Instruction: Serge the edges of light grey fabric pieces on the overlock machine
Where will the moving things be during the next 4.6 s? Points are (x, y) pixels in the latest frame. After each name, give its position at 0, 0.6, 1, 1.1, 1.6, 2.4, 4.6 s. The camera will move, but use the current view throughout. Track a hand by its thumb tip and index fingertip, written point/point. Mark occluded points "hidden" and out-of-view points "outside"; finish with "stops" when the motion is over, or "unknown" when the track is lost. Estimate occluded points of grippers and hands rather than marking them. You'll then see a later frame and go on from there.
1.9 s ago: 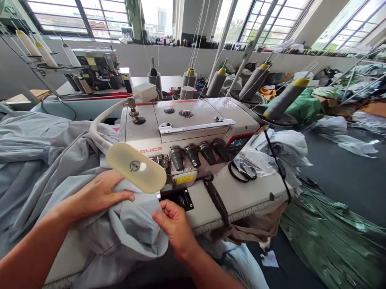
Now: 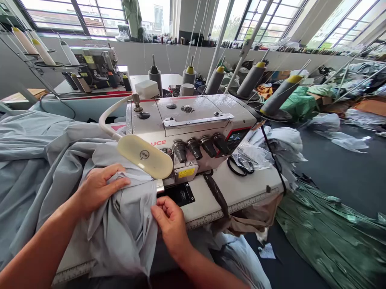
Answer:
light grey fabric garment: (115, 205) (114, 203) (113, 196) (107, 196) (113, 191) (105, 186) (106, 176)
left hand: (128, 177)/(127, 178) (149, 187)/(135, 185) (142, 185)/(143, 187) (145, 180)/(143, 189) (140, 190)/(144, 189) (151, 209)/(161, 202) (133, 179)/(136, 186)
right hand: (152, 207)/(153, 211) (159, 209)/(160, 224) (154, 205)/(156, 210) (154, 207)/(155, 211) (156, 205)/(157, 209) (159, 205)/(156, 214) (143, 229)/(137, 221)

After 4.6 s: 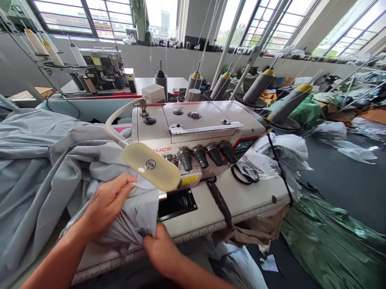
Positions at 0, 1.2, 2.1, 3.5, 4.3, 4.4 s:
light grey fabric garment: (109, 181) (101, 183) (102, 199) (100, 200) (96, 210) (97, 210)
left hand: (136, 185)/(138, 193) (152, 203)/(156, 195) (134, 200)/(140, 198) (144, 186)/(146, 190) (142, 184)/(139, 190) (142, 184)/(138, 190)
right hand: (143, 238)/(137, 229) (157, 211)/(157, 211) (152, 220)/(154, 215) (150, 211)/(148, 197) (151, 217)/(153, 214) (151, 218)/(153, 215)

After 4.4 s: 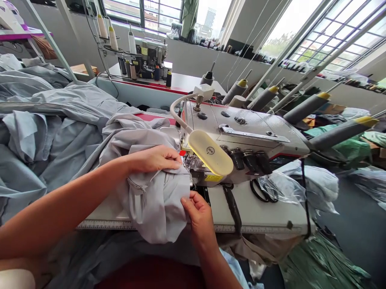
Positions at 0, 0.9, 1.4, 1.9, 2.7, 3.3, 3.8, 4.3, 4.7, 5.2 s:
light grey fabric garment: (142, 177) (150, 160) (152, 168) (115, 159) (147, 158) (151, 158) (145, 158) (145, 171) (147, 182) (153, 179)
left hand: (182, 167)/(175, 172) (184, 189)/(190, 187) (160, 165)/(160, 154) (118, 65)/(121, 65) (174, 182)/(176, 184) (178, 184)/(181, 184) (190, 187)/(193, 181) (167, 137)/(157, 140) (169, 152)/(166, 137) (177, 161)/(181, 164)
right hand: (181, 197)/(179, 196) (181, 199)/(179, 205) (172, 200)/(169, 201) unknown

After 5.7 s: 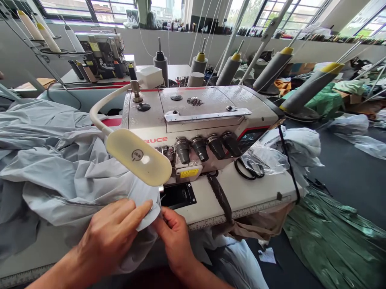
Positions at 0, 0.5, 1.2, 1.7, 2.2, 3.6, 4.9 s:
light grey fabric garment: (90, 185) (79, 181) (80, 183) (78, 178) (80, 179) (78, 182) (75, 179)
left hand: (137, 216)/(151, 205) (144, 193)/(153, 186) (142, 211)/(153, 201) (138, 208)/(153, 201) (144, 219)/(156, 212) (144, 200)/(155, 191) (145, 197)/(152, 194)
right hand: (152, 218)/(146, 220) (152, 201)/(145, 203) (152, 203)/(150, 210) (152, 204)/(149, 210) (156, 203)/(151, 210) (161, 205)/(161, 197) (151, 203)/(148, 208)

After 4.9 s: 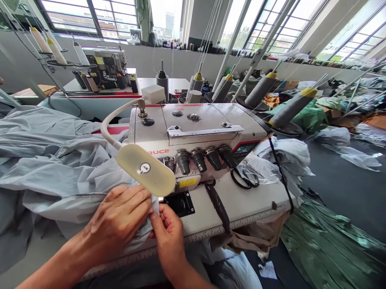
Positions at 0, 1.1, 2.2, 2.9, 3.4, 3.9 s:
light grey fabric garment: (78, 189) (79, 190) (80, 196) (81, 194) (85, 195) (81, 196)
left hand: (146, 206)/(153, 203) (143, 206)/(155, 202) (141, 205)/(143, 208) (138, 214)/(146, 211) (141, 200)/(150, 197) (148, 213)/(156, 205)
right hand: (151, 212)/(147, 218) (157, 215)/(154, 192) (152, 222)/(155, 213) (153, 215)/(150, 219) (153, 211)/(149, 216) (156, 210)/(151, 218)

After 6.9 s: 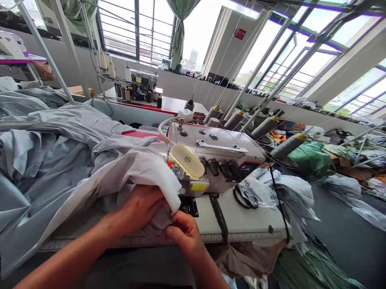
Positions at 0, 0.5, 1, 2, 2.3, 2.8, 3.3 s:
light grey fabric garment: (121, 177) (129, 190) (144, 177) (141, 176) (142, 176) (139, 174) (138, 174)
left hand: (162, 195)/(166, 200) (173, 238)/(177, 213) (170, 213)/(171, 206) (166, 185)/(162, 184) (170, 192)/(173, 191) (172, 193)/(176, 194) (171, 193)/(177, 192)
right hand: (166, 229)/(170, 235) (174, 215)/(171, 223) (178, 225)/(171, 227) (178, 202)/(176, 206) (176, 203)/(173, 205) (175, 202)/(172, 207) (175, 202)/(170, 209)

